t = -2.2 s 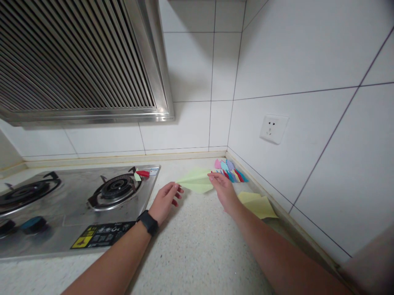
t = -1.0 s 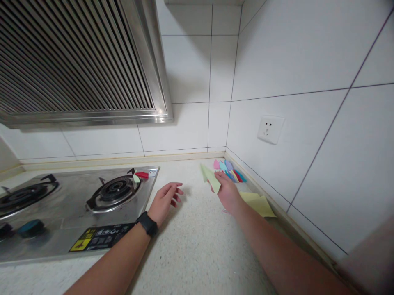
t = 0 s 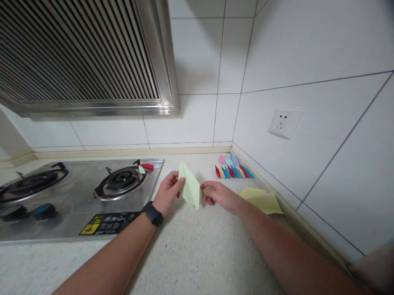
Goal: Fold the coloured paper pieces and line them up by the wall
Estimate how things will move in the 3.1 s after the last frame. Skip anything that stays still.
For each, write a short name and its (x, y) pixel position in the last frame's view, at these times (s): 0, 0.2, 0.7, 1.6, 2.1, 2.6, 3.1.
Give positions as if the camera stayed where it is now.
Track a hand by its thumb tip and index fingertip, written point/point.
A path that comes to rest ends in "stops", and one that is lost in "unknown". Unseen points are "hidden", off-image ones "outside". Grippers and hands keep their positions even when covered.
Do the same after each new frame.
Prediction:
large light green paper plane: (190, 187) (191, 185) (191, 182) (201, 178) (211, 167) (214, 162) (209, 173)
left hand: (186, 179)/(185, 178) (185, 178)/(184, 178) (182, 177)/(182, 176) (179, 175)/(183, 173) (177, 175)/(183, 175) (181, 178)/(187, 181) (182, 177)/(186, 177)
right hand: (203, 191)/(200, 193) (200, 199)/(196, 187) (202, 188)/(199, 189) (214, 177)/(210, 174) (221, 169)/(220, 169) (224, 167)/(226, 170) (219, 171)/(222, 174)

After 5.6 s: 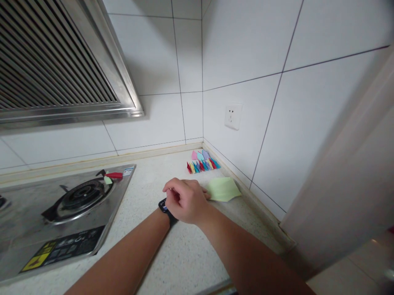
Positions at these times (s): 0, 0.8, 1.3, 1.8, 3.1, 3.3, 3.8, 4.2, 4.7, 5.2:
small red paper plane: (115, 175) (115, 175) (115, 175) (115, 175) (149, 170) (152, 178) (158, 180) (159, 187) (160, 192) (157, 187)
right hand: (169, 194)/(165, 193) (166, 195)/(162, 194) (168, 191)/(163, 191) (180, 178)/(176, 178) (169, 180)/(167, 180) (167, 176)/(166, 180) (164, 182)/(163, 181) (165, 186)/(167, 180) (165, 194)/(165, 193) (161, 191)/(163, 191)

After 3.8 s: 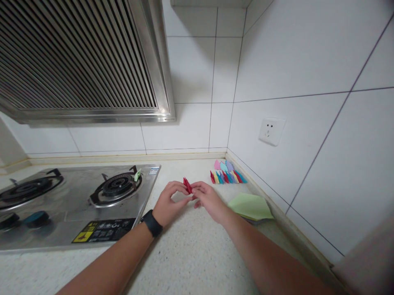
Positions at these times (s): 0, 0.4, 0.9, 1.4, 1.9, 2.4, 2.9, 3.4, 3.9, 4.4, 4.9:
small red paper plane: (188, 186) (187, 192) (187, 197) (185, 193) (188, 193) (188, 195) (187, 193) (188, 190) (188, 193) (188, 194) (188, 199)
left hand: (190, 196)/(188, 194) (189, 193)/(190, 193) (188, 195)/(190, 199) (187, 194)/(187, 196) (186, 194)/(185, 198) (188, 198)/(188, 199) (187, 195)/(183, 199) (182, 191)/(184, 188) (182, 191)/(184, 189) (186, 194)/(187, 190) (188, 195)/(188, 196)
right hand: (193, 189)/(191, 188) (193, 193)/(194, 187) (190, 201)/(191, 200) (189, 197)/(190, 198) (192, 192)/(191, 192) (193, 192)/(193, 193) (193, 192)/(195, 194) (195, 193)/(195, 191) (195, 196)/(194, 192) (194, 196)/(192, 196) (191, 198)/(191, 202)

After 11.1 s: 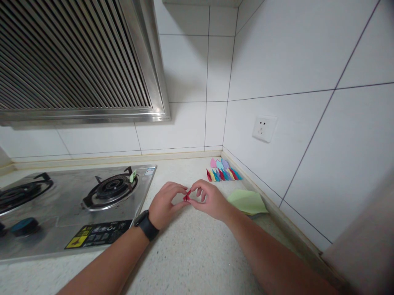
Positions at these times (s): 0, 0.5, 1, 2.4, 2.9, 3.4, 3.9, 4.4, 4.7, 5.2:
left hand: (189, 202)/(188, 196) (186, 198)/(189, 194) (188, 200)/(189, 195) (188, 202)/(187, 191) (184, 198)/(188, 188) (185, 197)/(188, 193) (188, 198)/(190, 195) (183, 197)/(186, 196) (184, 192)/(184, 194) (185, 193)/(185, 197)
right hand: (190, 202)/(191, 193) (193, 198)/(190, 190) (193, 198)/(189, 190) (190, 202)/(190, 193) (194, 193)/(191, 189) (192, 196)/(192, 196) (192, 194)/(192, 195) (193, 191)/(193, 190) stops

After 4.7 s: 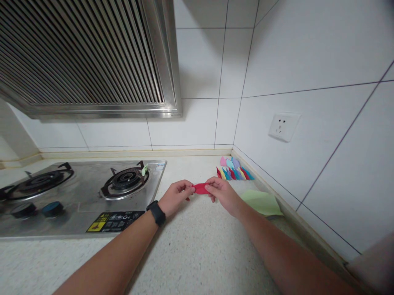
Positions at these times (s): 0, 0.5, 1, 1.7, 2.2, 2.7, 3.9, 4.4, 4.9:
small red paper plane: (201, 188) (203, 189) (204, 181) (221, 153) (226, 160) (229, 161) stops
small light green folded paper: (145, 170) (145, 170) (145, 170) (145, 170) (145, 170) (145, 170) (145, 170) (153, 167) (163, 165)
left hand: (196, 189)/(195, 191) (197, 189)/(197, 194) (198, 186)/(197, 188) (215, 157)/(212, 159) (221, 164)/(218, 166) (225, 165)/(221, 167) (144, 167)/(139, 169) unknown
right hand: (205, 186)/(206, 187) (205, 186)/(206, 188) (203, 185)/(206, 186) (216, 179)/(217, 176) (215, 181)/(215, 177) (215, 181)/(215, 177) (209, 184)/(207, 181) (211, 185)/(207, 182) (210, 188)/(205, 184)

